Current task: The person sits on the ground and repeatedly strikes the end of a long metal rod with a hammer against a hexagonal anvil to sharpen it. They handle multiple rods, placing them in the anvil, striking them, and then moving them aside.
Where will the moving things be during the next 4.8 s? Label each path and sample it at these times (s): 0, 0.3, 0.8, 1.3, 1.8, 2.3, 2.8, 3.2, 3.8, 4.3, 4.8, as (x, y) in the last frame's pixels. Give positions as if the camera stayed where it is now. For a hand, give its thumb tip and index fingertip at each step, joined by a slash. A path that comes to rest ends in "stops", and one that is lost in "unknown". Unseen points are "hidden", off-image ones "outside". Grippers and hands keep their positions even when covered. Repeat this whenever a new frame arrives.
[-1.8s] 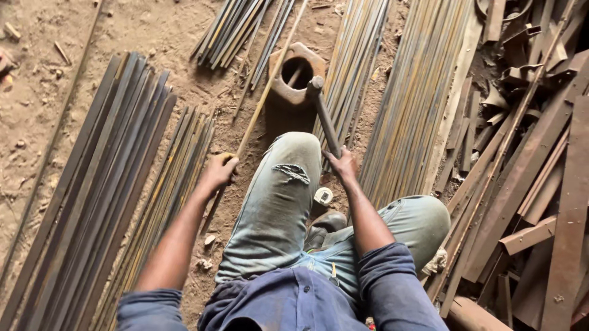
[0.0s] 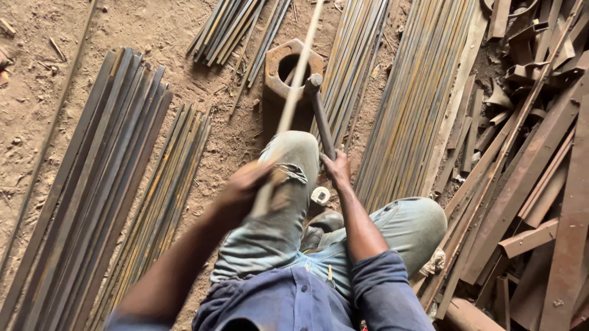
hammer with dark handle: (321, 117) (312, 105) (299, 20) (313, 109) (330, 117) (302, 135) (284, 135) (277, 140) (308, 115) (352, 98) (384, 107)
long thin rusty metal rod: (296, 83) (267, 91) (286, 74) (281, 67) (275, 105) (291, 78) (148, 242) hidden hidden hidden hidden
left hand: (269, 167)/(276, 177) (241, 168)/(241, 175) (274, 126)/(271, 132) (262, 140)/(259, 143) (227, 226)/(222, 230) (262, 150)/(258, 153) (156, 250)/(152, 256) (167, 228)/(136, 223) (244, 167)/(223, 148) (252, 173)/(239, 151) (253, 148)/(241, 120)
right hand: (321, 154)/(325, 158) (321, 145)/(325, 150) (339, 102)/(332, 109) (334, 143)/(335, 154) (332, 146)/(332, 159) (333, 147)/(335, 161) (330, 144)/(330, 156) (328, 144)/(329, 156) (329, 147)/(331, 163) (325, 152)/(327, 165) (337, 143)/(333, 159)

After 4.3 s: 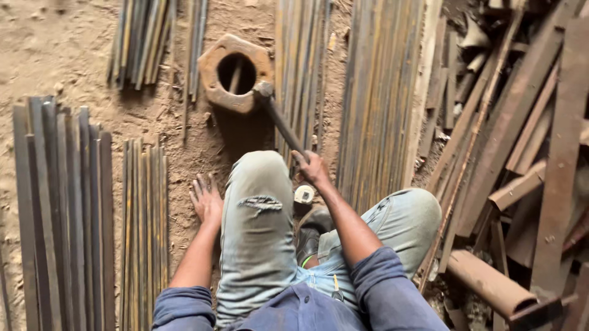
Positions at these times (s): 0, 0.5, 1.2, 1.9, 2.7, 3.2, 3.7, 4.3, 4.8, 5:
hammer with dark handle: (283, 124) (340, 136) (342, 185) (320, 194) (308, 200) stops
long thin rusty metal rod: hidden hidden hidden hidden hidden hidden (359, 123) (357, 113) (308, 124) (287, 118)
left hand: (229, 188)/(209, 169) (222, 165)/(202, 138) (333, 180)/(345, 131) (308, 188)/(311, 129) (292, 188)/(295, 131) (267, 158)/(265, 125) (268, 171)/(268, 130) (283, 185)/(285, 136) (295, 192)/(296, 144) (265, 149)/(257, 141)
right hand: (295, 152)/(301, 163) (304, 140)/(305, 157) (318, 162)/(326, 161) (328, 163)/(331, 170) (346, 174)/(359, 173) (351, 181)/(356, 180) (351, 182)/(356, 182) (352, 164)/(343, 177) (303, 130)/(299, 135) (288, 109)/(283, 118)

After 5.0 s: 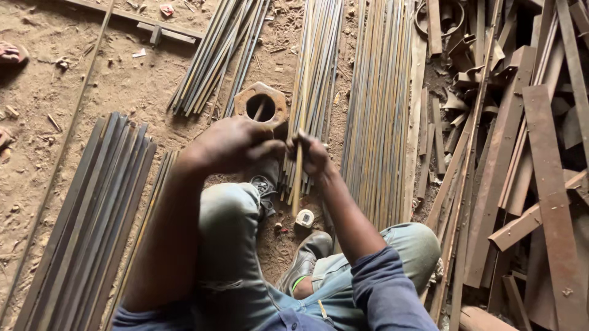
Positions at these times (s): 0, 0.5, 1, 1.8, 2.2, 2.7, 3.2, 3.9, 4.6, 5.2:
hammer with dark handle: (315, 176) (315, 176) (316, 175) (317, 174) (318, 152) (304, 95) (292, 61) (279, 137) (288, 139) (298, 146)
long thin rusty metal rod: (301, 138) (329, 51) (342, 42) (319, 41) (274, 102) (272, 102) (258, 118) (249, 119) (310, 65) (277, 91)
left hand: (283, 149)/(276, 145) (326, 115)/(353, 105) (343, 85)/(370, 102) (313, 87)/(340, 99) (257, 164)/(262, 174) (253, 167)/(257, 177) (240, 193)/(245, 202) (234, 207)/(238, 211) (309, 84)/(330, 82) (275, 108)/(285, 114)
right hand: (302, 130)/(297, 137) (350, 50)/(304, 66) (316, 161)/(298, 170) (306, 177)/(295, 186) (308, 178)/(303, 182) (313, 138)/(309, 140) (320, 104)/(313, 104) (300, 160)/(304, 163) (311, 171)/(317, 167) (311, 168)/(317, 176)

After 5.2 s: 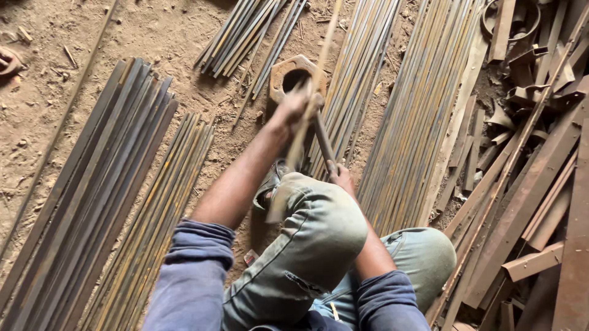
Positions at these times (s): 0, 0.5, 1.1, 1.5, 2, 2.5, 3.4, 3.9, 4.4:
hammer with dark handle: (323, 138) (321, 131) (341, 107) (320, 93) (317, 125) (321, 133) (350, 93) (323, 91) (310, 93)
long thin rusty metal rod: (318, 78) (290, 102) (292, 96) (281, 109) (229, 124) (299, 90) (264, 127) (231, 165) (221, 176)
left hand: (312, 96)/(320, 104) (257, 174)/(255, 189) (260, 153)/(261, 156) (250, 169)/(251, 170) (234, 123)/(231, 126) (309, 65)/(304, 53) (219, 193)/(223, 178) (181, 234)/(190, 212) (163, 260)/(173, 235)
right hand: (329, 162)/(331, 171) (327, 160)/(327, 173) (347, 146)/(340, 156) (330, 125)/(327, 130) (325, 152)/(329, 155) (325, 152)/(327, 158) (352, 134)/(342, 143) (333, 118)/(329, 132) (323, 121)/(323, 129)

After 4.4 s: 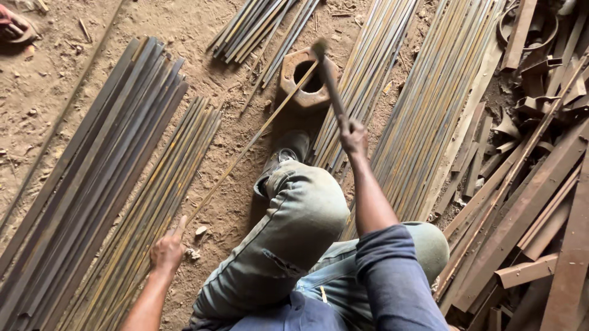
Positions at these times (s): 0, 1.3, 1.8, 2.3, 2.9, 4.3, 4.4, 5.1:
hammer with dark handle: (333, 90) (340, 126) (349, 126) (349, 129) (343, 123) stops
long thin rusty metal rod: (235, 163) (366, 69) (432, 74) (440, 76) (357, 70) (302, 88) (300, 90) (416, 83)
left hand: (171, 239)/(183, 215) (330, 129)/(354, 119) (424, 127)/(443, 141) (439, 107)/(456, 141) (339, 108)/(345, 130) (251, 169)/(249, 177) (266, 153)/(265, 165) (405, 92)/(427, 106)
right hand: (343, 119)/(341, 127) (339, 151)/(346, 156) (398, 149)/(415, 149) (389, 128)/(404, 142) (341, 148)/(348, 160) (335, 162)/(346, 154) stops

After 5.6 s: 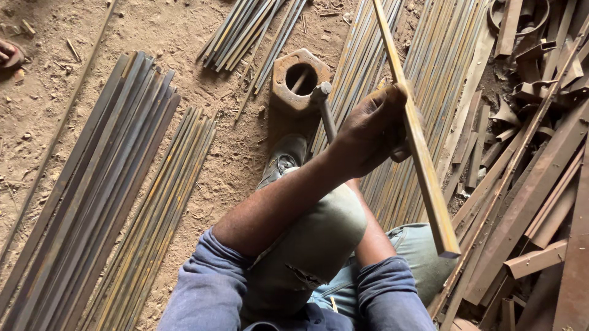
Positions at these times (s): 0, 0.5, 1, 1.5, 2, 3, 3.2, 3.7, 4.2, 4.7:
hammer with dark handle: (329, 123) (330, 128) (352, 96) (331, 108) (328, 129) (326, 130) (328, 126) (321, 130) (325, 119) (340, 150)
long thin rusty metal rod: (400, 78) (315, 83) (278, 128) (252, 167) (292, 90) (422, 72) (431, 68) (342, 49) (291, 63) (283, 71)
left hand: (392, 93)/(411, 107) (305, 118)/(315, 127) (219, 234)/(220, 240) (185, 279)/(183, 287) (247, 172)/(249, 174) (422, 139)/(450, 155) (435, 129)/(454, 161) (274, 117)/(296, 130) (204, 151)/(205, 163) (218, 169)/(221, 179)
right hand: (329, 169)/(337, 160) (332, 170)/(336, 161) (337, 142)/(346, 138) (335, 146)/(338, 137) (334, 166)/(343, 160) (337, 172)/(341, 163) (338, 173)/(341, 163) (321, 159)/(333, 152) (324, 149)/(335, 137) (337, 171)/(342, 161)

